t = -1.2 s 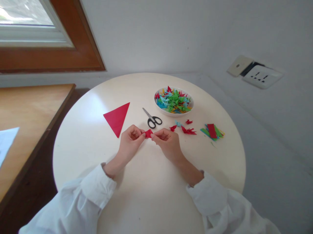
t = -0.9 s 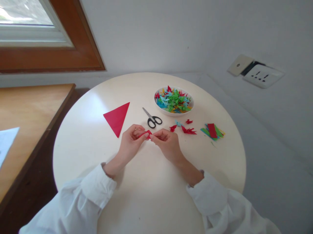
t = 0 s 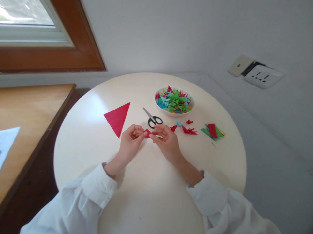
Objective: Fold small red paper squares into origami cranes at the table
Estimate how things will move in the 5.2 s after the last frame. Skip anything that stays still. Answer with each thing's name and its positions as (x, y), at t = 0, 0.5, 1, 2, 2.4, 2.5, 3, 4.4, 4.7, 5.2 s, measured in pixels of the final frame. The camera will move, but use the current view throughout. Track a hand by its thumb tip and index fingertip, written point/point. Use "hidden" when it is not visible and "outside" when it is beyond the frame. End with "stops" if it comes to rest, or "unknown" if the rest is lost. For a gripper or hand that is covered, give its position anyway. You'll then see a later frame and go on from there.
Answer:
small red folded origami paper: (148, 133) (150, 133) (152, 136) stops
left hand: (150, 132)/(145, 133) (150, 132)/(145, 130) (150, 133)/(148, 134) (152, 136)/(150, 136) (153, 137)/(151, 137) (152, 137)/(151, 137) (152, 136)/(150, 137) (151, 136)/(147, 135) stops
right hand: (150, 136)/(154, 128) (152, 134)/(154, 130) (150, 139)/(150, 133) (152, 134)/(152, 135) (154, 134)/(153, 137) (154, 135)/(153, 137) (155, 134)/(154, 137) (154, 134)/(153, 137) (153, 135)/(153, 137) (152, 135)/(152, 133)

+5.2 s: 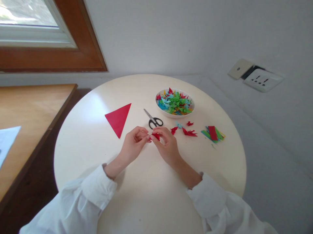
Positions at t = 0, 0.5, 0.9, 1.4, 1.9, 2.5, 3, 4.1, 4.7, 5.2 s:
small red folded origami paper: (155, 137) (148, 136) (147, 137) (147, 137) (146, 138) (146, 138) (146, 138) (147, 138) (151, 134) (149, 135)
left hand: (153, 136)/(148, 134) (152, 138)/(151, 131) (149, 138)/(150, 136) (149, 137)/(150, 136) (149, 138)/(148, 138) (150, 137)/(148, 137) (150, 138)/(147, 138) (149, 137)/(144, 136) (149, 136)/(149, 131) (147, 138)/(151, 136)

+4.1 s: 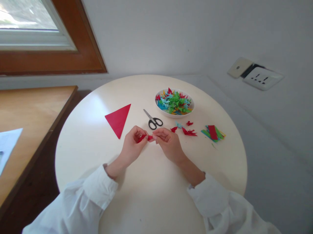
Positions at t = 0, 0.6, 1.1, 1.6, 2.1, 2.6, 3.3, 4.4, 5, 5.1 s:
small red folded origami paper: (147, 138) (151, 134) (149, 135) (153, 138) (154, 138) (155, 139) (154, 140) (154, 140) (151, 137) (150, 137)
left hand: (149, 137)/(144, 136) (149, 137)/(148, 131) (147, 138)/(151, 136) (151, 138)/(152, 138) (152, 140)/(152, 140) (153, 140)/(152, 142) (152, 139)/(150, 141) (154, 139)/(150, 138) (149, 137)/(147, 136) (147, 135)/(145, 136)
right hand: (152, 136)/(153, 133) (155, 135)/(154, 137) (151, 138)/(152, 134) (153, 139)/(153, 136) (155, 139)/(154, 140) (154, 136)/(154, 139) (153, 137)/(154, 139) (153, 139)/(153, 141) (153, 137)/(152, 137) (153, 137)/(151, 137)

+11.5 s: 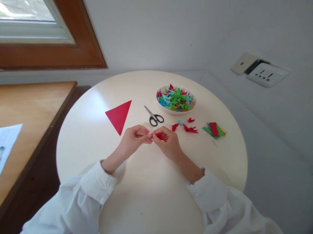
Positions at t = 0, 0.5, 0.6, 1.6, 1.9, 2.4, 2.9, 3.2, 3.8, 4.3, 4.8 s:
small red folded origami paper: (156, 136) (156, 136) (157, 136) (149, 131) (147, 132) (146, 133) (147, 134) (147, 133) (148, 134) (149, 134) (151, 129)
left hand: (155, 135)/(150, 135) (155, 134)/(149, 133) (156, 136)/(149, 133) (150, 133)/(151, 132) (148, 133)/(149, 132) (147, 132)/(148, 133) (147, 133)/(148, 133) (147, 132)/(148, 132) (147, 133)/(148, 131) (152, 131)/(148, 126) (150, 132)/(148, 126)
right hand: (154, 136)/(154, 138) (154, 135)/(154, 136) (154, 136)/(154, 136) (153, 133)/(153, 132) (152, 133)/(152, 133) (152, 132)/(153, 134) (151, 132)/(156, 131) (152, 132)/(157, 127) (151, 133)/(155, 128) (153, 134)/(152, 131) (156, 130)/(154, 131)

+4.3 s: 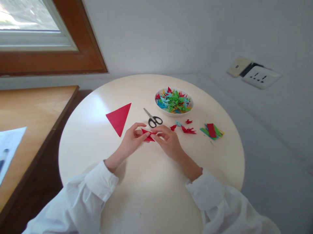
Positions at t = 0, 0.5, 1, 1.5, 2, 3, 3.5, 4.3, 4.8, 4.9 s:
left hand: (151, 132)/(147, 128) (149, 133)/(147, 128) (149, 134)/(149, 134) (148, 134)/(150, 135) (150, 134)/(149, 131) (151, 134)/(150, 129) (148, 130)/(147, 125) (145, 131)/(144, 127) stops
right hand: (152, 135)/(151, 132) (155, 132)/(153, 133) (153, 133)/(152, 134) (155, 133)/(153, 135) (154, 134)/(153, 136) (155, 129)/(156, 127) (156, 129)/(155, 127) (153, 135)/(152, 132) stops

